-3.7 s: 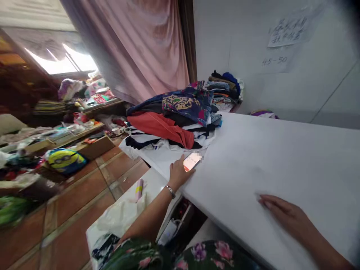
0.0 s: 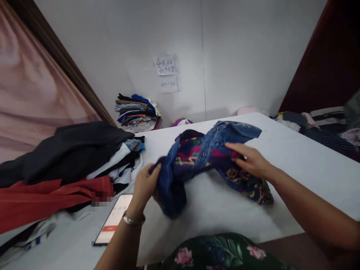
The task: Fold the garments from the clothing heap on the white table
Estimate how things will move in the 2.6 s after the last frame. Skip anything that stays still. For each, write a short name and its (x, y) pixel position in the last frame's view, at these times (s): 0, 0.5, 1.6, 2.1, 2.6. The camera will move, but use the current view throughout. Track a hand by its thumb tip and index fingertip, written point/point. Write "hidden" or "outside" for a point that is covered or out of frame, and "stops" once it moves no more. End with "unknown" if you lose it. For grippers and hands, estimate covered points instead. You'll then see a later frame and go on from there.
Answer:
navy patterned shirt with denim trim: (207, 159) (210, 184) (206, 183) (205, 181) (188, 168)
left hand: (162, 167)/(162, 172) (182, 154)/(178, 154) (174, 146)/(174, 145) (182, 149)/(180, 149) (148, 115)/(147, 113)
right hand: (234, 160)/(226, 148) (235, 154)/(234, 149) (236, 165)/(235, 158) (242, 173)/(242, 174) (292, 138)/(296, 138)

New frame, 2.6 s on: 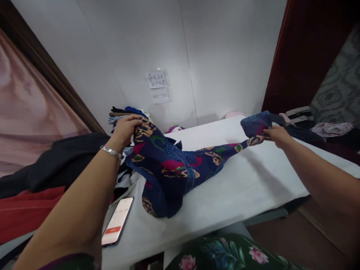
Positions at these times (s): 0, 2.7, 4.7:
navy patterned shirt with denim trim: (183, 167) (198, 159) (200, 167)
left hand: (146, 121)/(145, 120) (158, 128)/(149, 116) (153, 189)/(152, 192)
right hand: (263, 132)/(265, 131) (212, 103)/(217, 98) unknown

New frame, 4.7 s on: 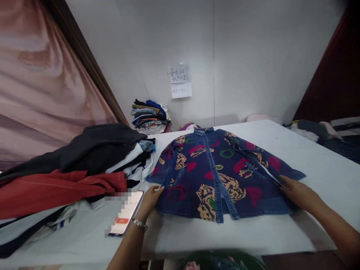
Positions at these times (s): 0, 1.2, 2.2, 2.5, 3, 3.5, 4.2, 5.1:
left hand: (163, 187)/(162, 189) (187, 161)/(184, 157) (184, 164)/(181, 159) (182, 163)/(180, 160) (172, 163)/(171, 167) (170, 170)/(167, 172) (212, 210)/(212, 212) (221, 212)/(221, 207)

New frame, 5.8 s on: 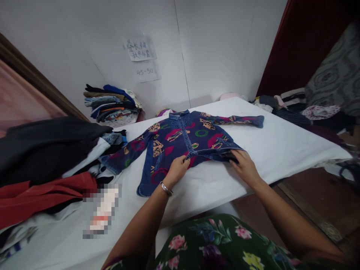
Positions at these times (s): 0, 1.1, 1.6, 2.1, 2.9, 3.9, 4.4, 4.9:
navy patterned shirt with denim trim: (187, 141) (188, 146) (189, 148) (190, 152) (191, 153) hidden hidden (190, 155)
left hand: (189, 159)/(187, 166) (196, 187)/(202, 175) (206, 196)/(206, 178) (192, 174)/(189, 163) (147, 164)/(143, 161) (160, 168)/(156, 163) (162, 169)/(157, 164) (169, 154)/(169, 148)
right hand: (230, 161)/(226, 152) (238, 172)/(226, 168) (243, 173)/(235, 178) (229, 161)/(227, 152) (224, 155)/(222, 149) unknown

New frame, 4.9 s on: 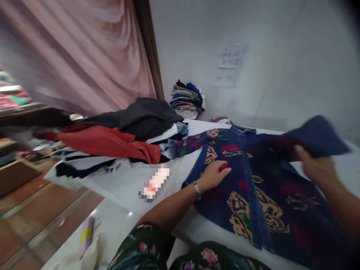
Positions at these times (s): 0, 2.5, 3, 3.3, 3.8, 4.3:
navy patterned shirt with denim trim: (250, 184) (232, 167) (232, 170) (231, 175) (231, 172) (229, 170)
left hand: (231, 170)/(230, 162) (247, 184)/(254, 177) (257, 216)/(278, 216) (243, 154)/(247, 154) (238, 150)/(238, 153) (248, 153)/(247, 151)
right hand: (296, 148)/(293, 146) (260, 128)/(251, 131) (252, 138)/(252, 136) (255, 137)/(255, 137) (252, 132)/(249, 134) (259, 139)/(259, 141)

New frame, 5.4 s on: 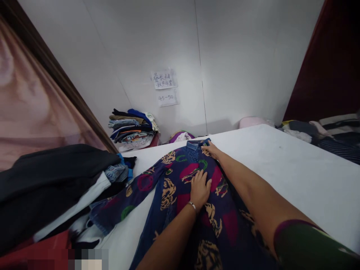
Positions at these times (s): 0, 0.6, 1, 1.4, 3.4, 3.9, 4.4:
navy patterned shirt with denim trim: (194, 199) (197, 205) (200, 211) (200, 210) (222, 237) (189, 158) (212, 149)
left hand: (210, 180)/(207, 173) (211, 180)/(210, 174) (211, 178)/(208, 171) (224, 219)/(219, 201) unknown
right hand: (200, 148)/(203, 142) (211, 159)/(215, 151) (238, 212)/(236, 186) (266, 247)/(253, 219) (305, 198)/(298, 192) unknown

